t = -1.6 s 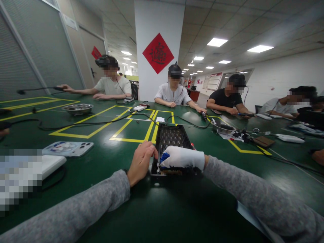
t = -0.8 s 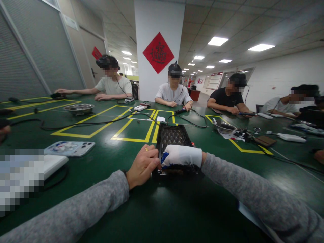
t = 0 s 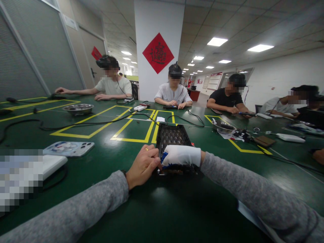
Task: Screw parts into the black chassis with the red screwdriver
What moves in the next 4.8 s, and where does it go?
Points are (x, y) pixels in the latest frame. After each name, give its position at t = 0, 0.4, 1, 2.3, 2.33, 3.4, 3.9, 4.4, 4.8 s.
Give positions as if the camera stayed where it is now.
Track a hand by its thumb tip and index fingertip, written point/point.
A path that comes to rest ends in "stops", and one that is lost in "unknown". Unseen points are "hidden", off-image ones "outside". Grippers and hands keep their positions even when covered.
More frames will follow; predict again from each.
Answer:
red and black screwdriver: (192, 144) (192, 144) (192, 144) (192, 144) (192, 144) (179, 125) (177, 125) (176, 125) (177, 127)
left hand: (159, 158)/(162, 170) (156, 155)/(160, 168) (158, 157)/(162, 170) (157, 147)/(146, 158) (156, 146)/(146, 157) (167, 158)/(168, 162) (166, 157)/(167, 163) (166, 157)/(167, 164) (167, 160)/(166, 165)
right hand: (166, 166)/(168, 169) (167, 167)/(165, 168) (166, 165)/(166, 168) (203, 149)/(195, 148) (203, 148)/(196, 148) (175, 131)/(170, 134) (175, 131)/(169, 135) (176, 132)/(168, 135) (174, 135)/(170, 137)

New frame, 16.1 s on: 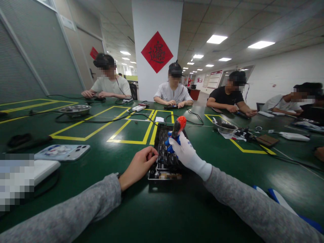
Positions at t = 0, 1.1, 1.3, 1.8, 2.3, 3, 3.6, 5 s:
red and black screwdriver: (177, 131) (185, 126) (187, 126) (192, 124) (194, 120) (193, 127) stops
left hand: (157, 157)/(157, 157) (156, 157)/(157, 157) (159, 154)/(158, 151) (169, 151)/(166, 150) (171, 153)/(169, 148) (172, 154)/(169, 151) (170, 153)/(169, 151) (161, 151)/(169, 158)

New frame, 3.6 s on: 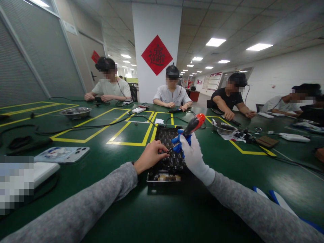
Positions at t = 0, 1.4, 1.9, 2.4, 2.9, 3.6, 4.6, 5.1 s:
left hand: (169, 155)/(168, 152) (159, 153)/(168, 160) (161, 154)/(169, 166) (161, 153)/(168, 167) (162, 153)/(169, 166) (162, 154)/(169, 165) (161, 153)/(167, 167) (175, 157)/(173, 159)
right hand: (182, 135)/(181, 131) (185, 140)/(181, 140) (184, 140)/(180, 140) (187, 138)/(182, 138) (186, 138)/(183, 139) (185, 138)/(182, 140) (186, 137)/(183, 140) (186, 133)/(181, 133)

